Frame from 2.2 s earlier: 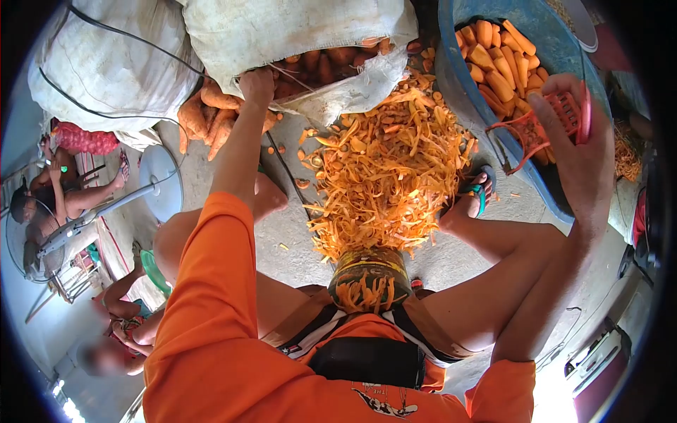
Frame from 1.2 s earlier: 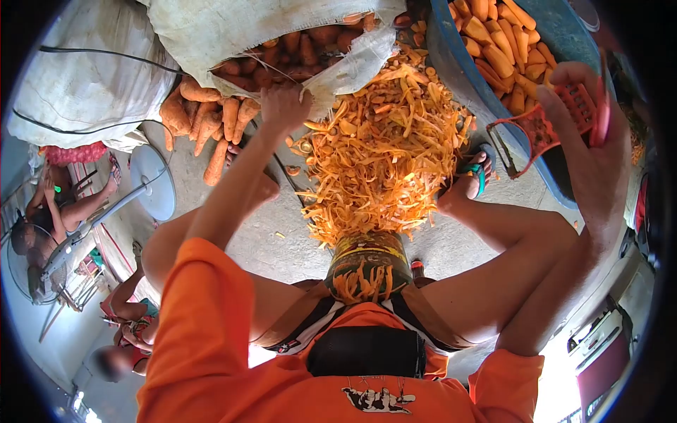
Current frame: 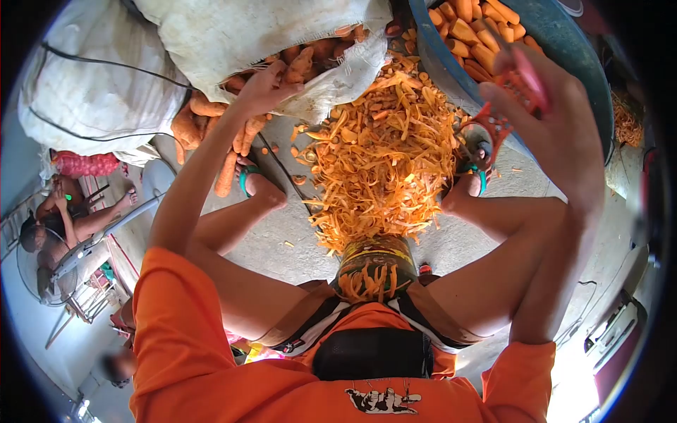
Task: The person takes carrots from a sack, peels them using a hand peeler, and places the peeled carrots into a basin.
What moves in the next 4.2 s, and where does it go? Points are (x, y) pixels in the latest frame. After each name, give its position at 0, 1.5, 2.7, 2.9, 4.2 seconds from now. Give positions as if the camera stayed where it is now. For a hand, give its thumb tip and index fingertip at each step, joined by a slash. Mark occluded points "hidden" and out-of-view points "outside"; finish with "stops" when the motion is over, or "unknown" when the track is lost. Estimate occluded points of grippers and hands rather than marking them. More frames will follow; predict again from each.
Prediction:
orange-red plastic hand peeler: (501, 108) (419, 210) (384, 236) (404, 187) (432, 162)
small pink-handled knife: (525, 72) (422, 167) (381, 198) (399, 134) (537, 151)
short thick carrot: (299, 68) (319, 212) (324, 204) (323, 241) (330, 286)
left hand: (301, 90)/(288, 75) (300, 232)/(325, 177) (317, 234)/(334, 175) (329, 273)/(338, 206) (335, 323)/(345, 239)
right hand: (496, 85)/(505, 70) (403, 193)/(422, 172) (365, 218)/(385, 198) (391, 154)/(408, 145) (420, 149)/(458, 128)

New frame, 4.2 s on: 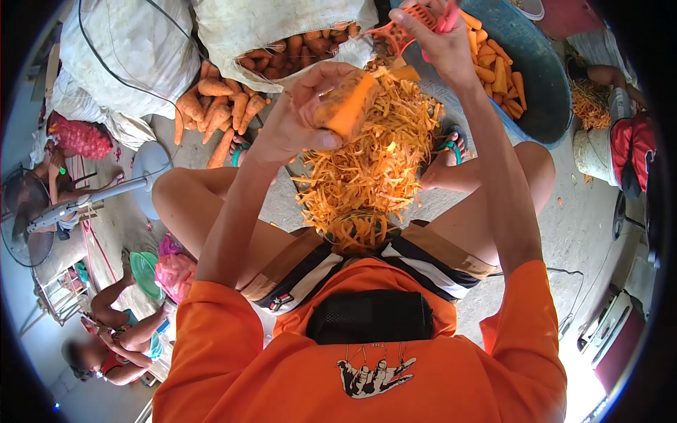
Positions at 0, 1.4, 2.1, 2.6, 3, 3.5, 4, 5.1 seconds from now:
orange-red plastic hand peeler: (402, 30) (388, 31) (394, 33) (388, 36) (395, 29) (368, 56) (389, 35) (397, 26)
small pink-handled knife: (451, 13) (440, 13) (447, 15) (439, 22) (453, 20) (437, 30) (445, 13) (454, 11)
short thick carrot: (345, 105) (335, 90) (339, 88) (337, 97) (334, 94) (327, 81) (340, 104) (337, 100)
left hand: (348, 142)/(356, 71) (336, 125)/(345, 62) (347, 123)/(341, 58) (338, 138)/(341, 65) (321, 131)/(342, 60) (332, 108)/(332, 47) (339, 151)/(343, 68) (328, 147)/(343, 58)
right hand: (394, 19)/(411, 12) (384, 9)/(385, 9) (393, 9)/(391, 8) (377, 33)/(381, 27) (393, 7)/(397, 6) (367, 27)/(373, 23) (379, 19)/(384, 10) outside/(396, 2)

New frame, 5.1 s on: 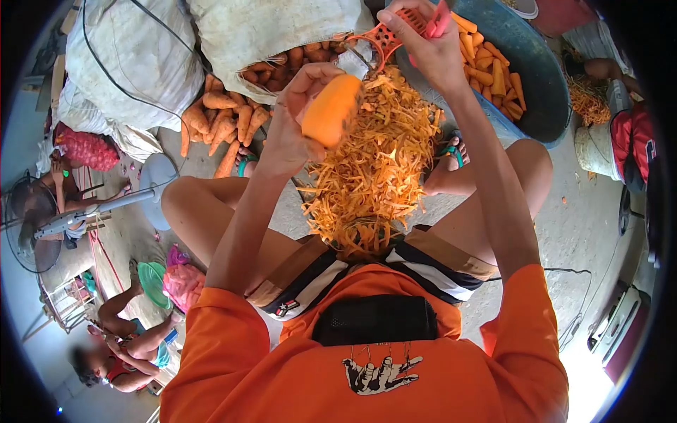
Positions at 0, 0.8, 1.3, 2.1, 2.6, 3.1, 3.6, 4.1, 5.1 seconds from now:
orange-red plastic hand peeler: (387, 36) (370, 61) (380, 45) (388, 36) (378, 51) (370, 63) (389, 36) (363, 64) (368, 115)
small pink-handled knife: (440, 17) (436, 30) (433, 25) (438, 20) (439, 24) (433, 29) (443, 18) (432, 31) (357, 84)
short thick carrot: (332, 110) (329, 90) (336, 114) (329, 104) (325, 89) (326, 87) (332, 104) (326, 86) (317, 85)
left hand: (325, 154)/(338, 70) (332, 119)/(331, 59) (336, 158)/(344, 75) (326, 148)/(336, 69) (321, 117)/(327, 59) (330, 114)/(331, 59) (329, 140)/(343, 67) (337, 117)/(335, 54) (346, 98)/(335, 95)
right hand: (387, 11)/(385, 13) (355, 50)/(360, 36) (377, 28)/(380, 23) (379, 14)/(381, 13) (374, 30)/(377, 27) (356, 51)/(359, 30) (383, 17)/(387, 11) (370, 32)/(376, 21) (353, 102)/(360, 86)

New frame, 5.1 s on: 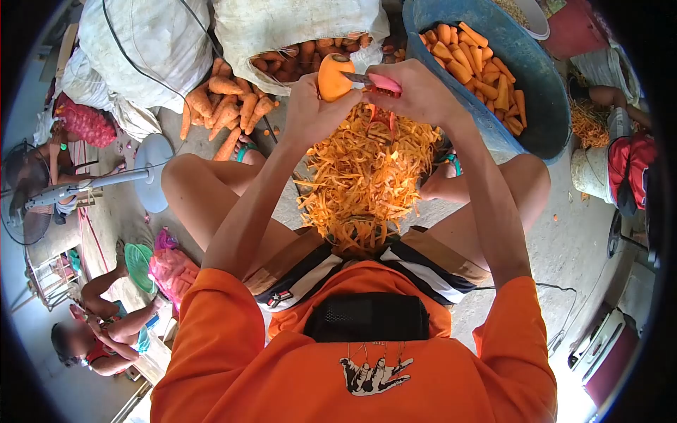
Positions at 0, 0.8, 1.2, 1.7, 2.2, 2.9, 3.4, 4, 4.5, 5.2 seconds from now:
orange-red plastic hand peeler: (382, 112) (380, 118) (408, 101) (502, 33) (526, 47) (541, 81) (440, 50) (371, 104) (403, 58) (398, 47)
small pink-handled knife: (374, 81) (372, 92) (398, 67) (540, 30) (566, 50) (568, 75) (450, 33) (368, 69) (441, 42) (434, 43)
short thick carrot: (335, 77) (342, 88) (347, 110) (402, 135) hidden hidden hidden hidden hidden hidden
tapered carrot: hidden hidden hidden hidden hidden hidden (337, 38) (334, 70) (325, 96) (344, 110)
left hand: (362, 93)/(351, 89) (356, 111)/(349, 100) (358, 135)/(345, 116) (403, 159)/(385, 145) (341, 72)/(341, 73) (317, 60)/(304, 66) (341, 30)/(345, 31) (360, 79)/(349, 69) (310, 57)/(342, 59) (343, 77)/(354, 78)
right hand: (369, 98)/(377, 83) (367, 100)/(362, 80) (393, 75)/(406, 74) (505, 20)/(504, 19) (537, 28)/(536, 24) (552, 78)/(549, 50) (436, 38)/(438, 31) (366, 84)/(365, 69) (390, 48)/(397, 47) (378, 45)/(389, 45)

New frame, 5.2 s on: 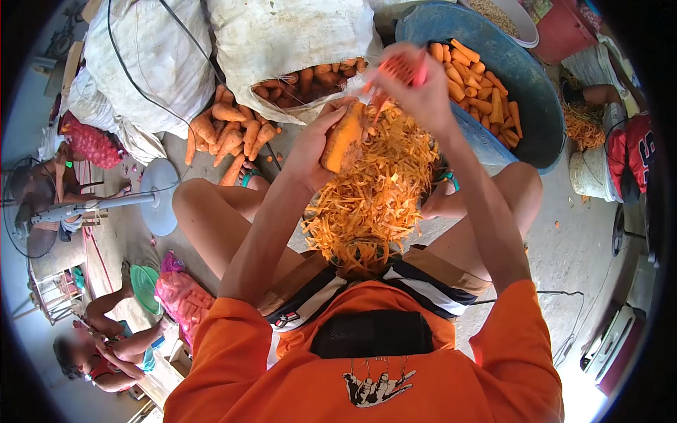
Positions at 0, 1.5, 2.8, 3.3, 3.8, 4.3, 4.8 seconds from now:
orange-red plastic hand peeler: (389, 76) (368, 111) (354, 138) (390, 82) (355, 122) (396, 80) (362, 128)
small pink-handled knife: (422, 70) (397, 103) (391, 117) (429, 67) (389, 99) (430, 69) (400, 111)
right hand: (370, 76)/(381, 75) (366, 94)/(365, 85) (353, 116)/(357, 110) (388, 61)/(392, 57) (345, 114)/(352, 98) (380, 77)/(390, 73) (358, 112)/(392, 106)

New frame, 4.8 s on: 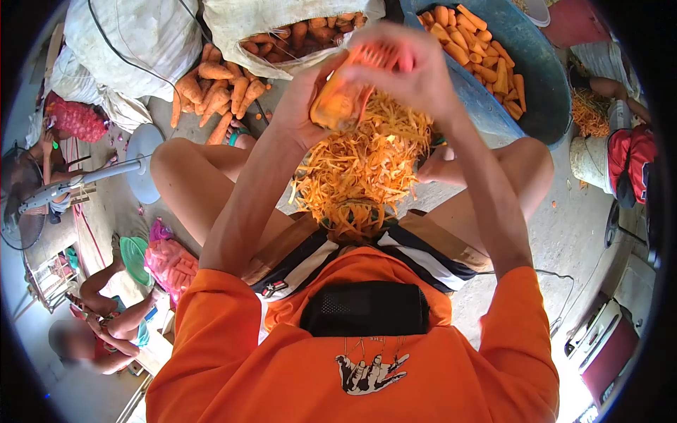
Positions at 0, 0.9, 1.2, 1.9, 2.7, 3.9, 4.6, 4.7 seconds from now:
orange-red plastic hand peeler: (362, 74) (426, 32) (415, 32) (423, 49) (379, 103) (510, 40) (488, 31) (484, 30)
small pink-handled knife: (406, 57) (474, 28) (454, 26) (440, 27) (373, 65) (543, 30) (516, 16) (511, 15)
tapered carrot: (334, 99) (360, 90) (355, 94) (353, 75) (339, 55) hidden hidden hidden
left hand: (334, 52)/(357, 56) (362, 54)/(379, 58) (355, 55)/(373, 58) (344, 68)/(357, 83) (367, 68)/(347, 52) (403, 40)/(397, 40) (266, 56)/(257, 50) (266, 54)/(257, 49)
right hand: (357, 56)/(397, 52) (421, 20)/(433, 15) (406, 24)/(419, 24) (410, 39)/(423, 30) (371, 80)/(371, 65) (512, 21)/(518, 23) (484, 18)/(490, 15) (481, 17)/(487, 14)

